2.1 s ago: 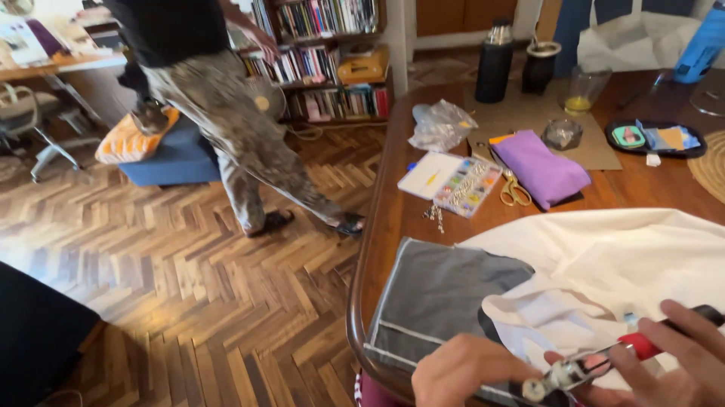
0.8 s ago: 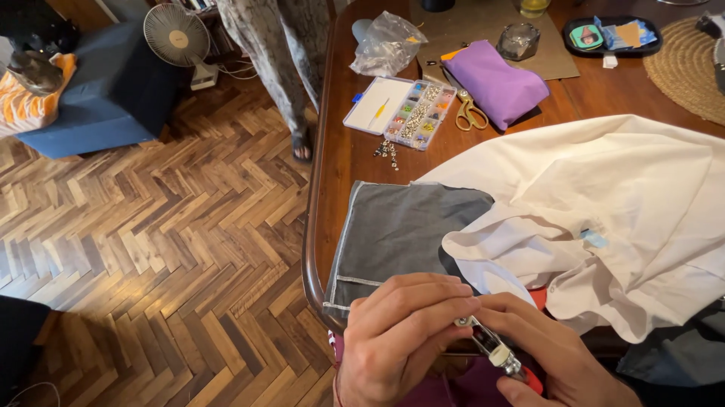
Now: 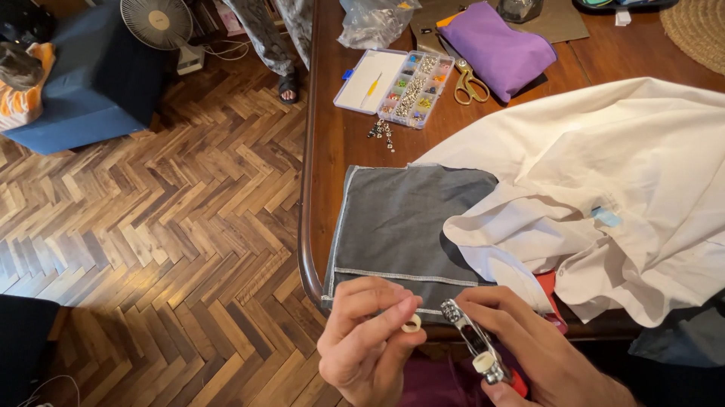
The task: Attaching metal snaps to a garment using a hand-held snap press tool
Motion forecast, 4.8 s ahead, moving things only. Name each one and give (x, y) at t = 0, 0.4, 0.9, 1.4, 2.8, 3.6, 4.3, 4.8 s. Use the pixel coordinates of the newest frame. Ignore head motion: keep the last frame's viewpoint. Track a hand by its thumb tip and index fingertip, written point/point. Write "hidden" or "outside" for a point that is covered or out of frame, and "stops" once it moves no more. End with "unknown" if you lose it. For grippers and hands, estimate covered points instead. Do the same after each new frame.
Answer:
red-handled snap pliers: (481, 345) (488, 367) (486, 366) (479, 371) (478, 328) (485, 332) (467, 313) (470, 315)
white plastic die ring: (411, 324) (460, 333) (448, 331) (444, 345) (529, 283) (518, 321) (519, 311) (529, 310)
left hand: (422, 331)/(414, 303) (466, 335)/(460, 315) (456, 329)/(454, 311) (456, 350)/(450, 334) (491, 341)/(475, 317) (489, 327)/(476, 322) (452, 316)/(457, 302) (453, 315)/(463, 308)
right hand: (482, 382)/(457, 310) (476, 378)/(451, 318) (482, 376)/(452, 315) (474, 376)/(455, 316) (533, 293)/(507, 282) (495, 348)/(486, 311) (517, 328)/(504, 294) (516, 312)/(502, 287)

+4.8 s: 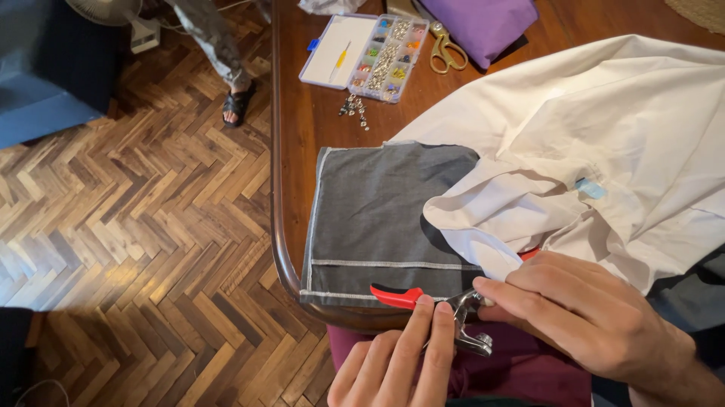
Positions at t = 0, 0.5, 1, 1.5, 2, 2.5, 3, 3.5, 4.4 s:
red-handled snap pliers: (451, 313) (459, 306) (457, 301) (465, 308) (476, 326) (512, 345) (526, 356) (534, 372) (508, 384)
white plastic die ring: (512, 301) (522, 299) (519, 290) (534, 270) (564, 255) (520, 309) (512, 319) (510, 349) (499, 348)
left hand: (432, 315)/(443, 306) (446, 315)/(449, 302) (467, 312)/(465, 313) (476, 309)/(444, 286) (494, 344)/(438, 295) (511, 373)/(488, 298) (523, 376)/(498, 294) (493, 356)/(508, 343) (486, 346)/(498, 386)
right hand: (499, 306)/(483, 281) (488, 310)/(484, 283) (493, 300)/(476, 285) (539, 280)/(504, 233) (557, 271)/(564, 239) (522, 329)/(522, 298) (516, 336)/(526, 313) (520, 357)/(513, 339) (507, 357)/(482, 338)

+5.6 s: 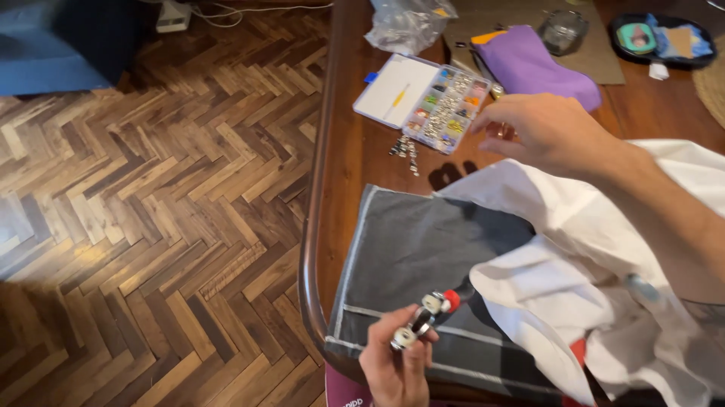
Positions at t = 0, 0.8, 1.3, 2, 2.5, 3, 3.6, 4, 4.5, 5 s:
red-handled snap pliers: (424, 320) hidden hidden (434, 320) (443, 332) (494, 378) (521, 394) outside outside (525, 397)
white plastic die ring: (432, 303) hidden hidden (444, 304) (455, 317) (525, 374) (552, 393) outside outside (561, 397)
small metal snap piece: hidden hidden hidden hidden (516, 341) (543, 384) outside outside outside outside
right hand: (485, 146)/(481, 135) (454, 93)/(451, 102) (449, 96)/(451, 101) (460, 73)/(469, 72) (525, 336)/(521, 334) (552, 389)/(545, 380) outside outside outside (560, 405)/outside

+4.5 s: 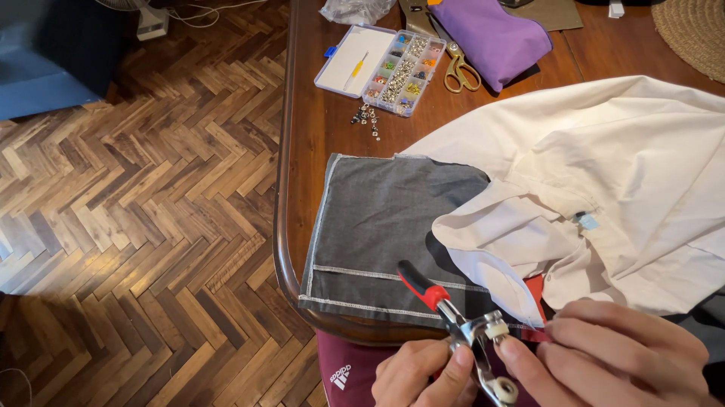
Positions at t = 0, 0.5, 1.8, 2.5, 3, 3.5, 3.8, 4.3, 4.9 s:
red-handled snap pliers: (460, 328) (461, 318) (451, 301) (418, 278) (417, 274) (415, 271) (414, 269) (409, 262) (402, 257)
white plastic die ring: (496, 330) (492, 314) (460, 274) (433, 267) (430, 264) (427, 260) (426, 259) (420, 249) (422, 261)
small metal snap piece: (498, 339) (494, 322) (460, 274) (435, 269) (431, 265) (428, 262) (427, 260) (421, 250) hidden
left hand: (472, 362)/(466, 347) (471, 356)/(464, 338) (448, 331)/(443, 305) (416, 308)/(412, 285) unknown
right hand: (506, 334)/(513, 350) (488, 320)/(508, 318) (473, 299)/(458, 254) (440, 52)/(442, 47) (424, 44)/(423, 44) (416, 53)/(420, 48) (421, 53)/(424, 49) (433, 34)/(430, 39) (440, 31)/(443, 27)

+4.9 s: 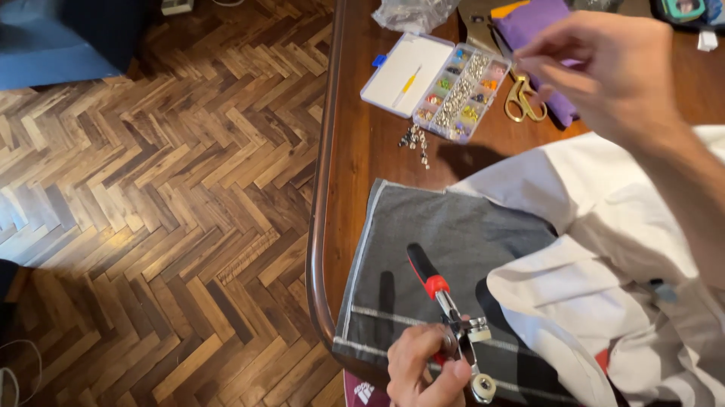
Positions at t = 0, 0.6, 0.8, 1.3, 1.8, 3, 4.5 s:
red-handled snap pliers: (455, 326) (490, 389) (498, 405) outside outside outside outside
white, gray and red garment: (566, 258) (566, 258) (566, 258) (566, 258) (566, 258) (566, 258) (591, 262)
white plastic die ring: (479, 335) outside outside outside outside outside outside
small metal snap piece: (513, 59) (547, 334) outside outside outside outside hidden
left hand: (455, 357)/(458, 357) outside outside outside outside outside (526, 378)/(483, 326)
right hand: (519, 65)/(524, 61) outside outside outside outside outside outside

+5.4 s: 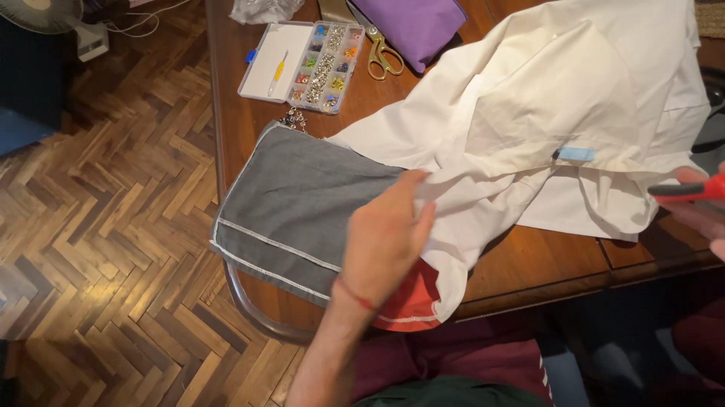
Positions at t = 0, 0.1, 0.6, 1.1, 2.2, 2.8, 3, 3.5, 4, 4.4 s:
red-handled snap pliers: (696, 203) (697, 201) (647, 332) (553, 341) (529, 330) (524, 317) (523, 315) (522, 317) (516, 318) (515, 314)
white, gray and red garment: (464, 158) (462, 159) (479, 175) (468, 172) (460, 180) (465, 182) (465, 180) (469, 178) (461, 184) (454, 193)
white plastic die ring: (696, 265) (695, 275) (692, 324) (565, 327) (533, 293) (518, 282) (518, 281) (513, 281) stops
small metal snap piece: hidden hidden (635, 290) (530, 307) (506, 292) (502, 279) (501, 279) (497, 279) stops
left hand: (437, 212)/(430, 179) (491, 210)/(508, 171) (507, 318)/(514, 299) (476, 274)/(471, 265) (463, 251)/(471, 245) (470, 259)/(490, 254) (475, 261)/(491, 256) (484, 268)/(490, 264) (469, 263)/(494, 253) (463, 257)/(489, 255)

